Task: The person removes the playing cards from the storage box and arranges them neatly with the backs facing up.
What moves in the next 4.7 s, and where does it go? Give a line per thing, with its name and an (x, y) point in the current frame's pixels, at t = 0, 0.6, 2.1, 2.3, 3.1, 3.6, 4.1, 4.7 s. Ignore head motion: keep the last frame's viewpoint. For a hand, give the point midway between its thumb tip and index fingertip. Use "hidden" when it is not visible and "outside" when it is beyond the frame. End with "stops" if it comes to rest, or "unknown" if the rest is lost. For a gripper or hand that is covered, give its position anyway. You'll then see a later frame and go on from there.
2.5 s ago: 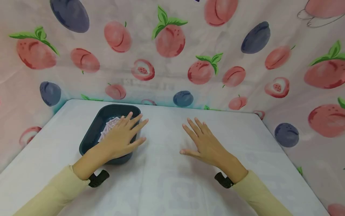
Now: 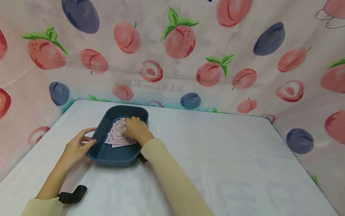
pink patterned playing card: (122, 127) (123, 130) (143, 117) (150, 119) (160, 127) (162, 129) stops
right hand: (126, 128) (127, 131) (150, 118) (157, 117) (166, 127) (169, 130) (169, 128) (170, 127)

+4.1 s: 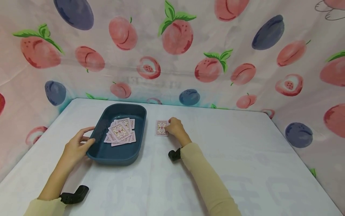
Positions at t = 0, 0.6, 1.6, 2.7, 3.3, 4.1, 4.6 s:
pink patterned playing card: (120, 131) (120, 131) (120, 131) (118, 132) (118, 131) (117, 134) (114, 135)
right hand: (168, 125) (169, 124) (141, 116) (120, 128) (122, 134) (125, 139) (125, 136)

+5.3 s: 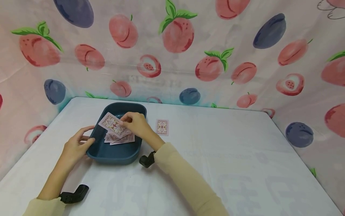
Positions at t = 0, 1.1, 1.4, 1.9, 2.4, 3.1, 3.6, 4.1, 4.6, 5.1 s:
pink patterned playing card: (113, 124) (154, 115) (164, 117) (176, 122) (180, 126) (181, 128) stops
right hand: (121, 122) (161, 118) (171, 120) (181, 124) (186, 127) (187, 130) (187, 130) (187, 130) (176, 124) (153, 120)

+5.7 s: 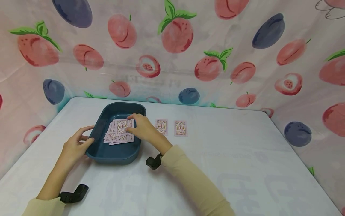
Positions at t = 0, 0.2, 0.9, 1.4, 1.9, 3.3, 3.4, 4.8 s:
pink patterned playing card: (122, 127) (122, 127) (122, 127) (121, 129) (118, 133) (116, 141) (117, 140) (132, 123)
right hand: (128, 123) (122, 128) (120, 135) (120, 137) (123, 144) (122, 133) (123, 132) (141, 123)

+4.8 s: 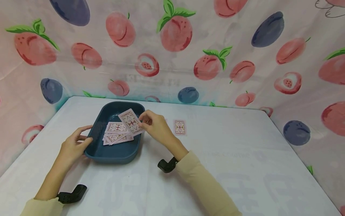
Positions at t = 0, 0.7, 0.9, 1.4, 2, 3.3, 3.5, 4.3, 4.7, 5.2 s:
pink patterned playing card: (131, 122) (158, 119) (162, 119) (174, 118) (189, 119) (199, 126) (198, 127) stops
right hand: (140, 122) (166, 120) (170, 120) (182, 118) (196, 119) (206, 127) (206, 128) (205, 129) (205, 128) (200, 121)

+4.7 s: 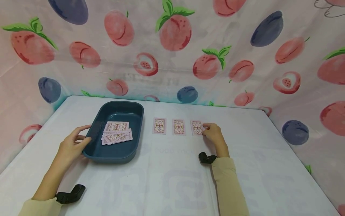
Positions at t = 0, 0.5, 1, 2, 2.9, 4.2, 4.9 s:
pink patterned playing card: (116, 127) (116, 127) (116, 127) (116, 127) (116, 127) (116, 132) (116, 136)
right hand: (204, 128) (200, 120) (182, 118) (130, 129) (116, 130) (120, 136) (119, 132)

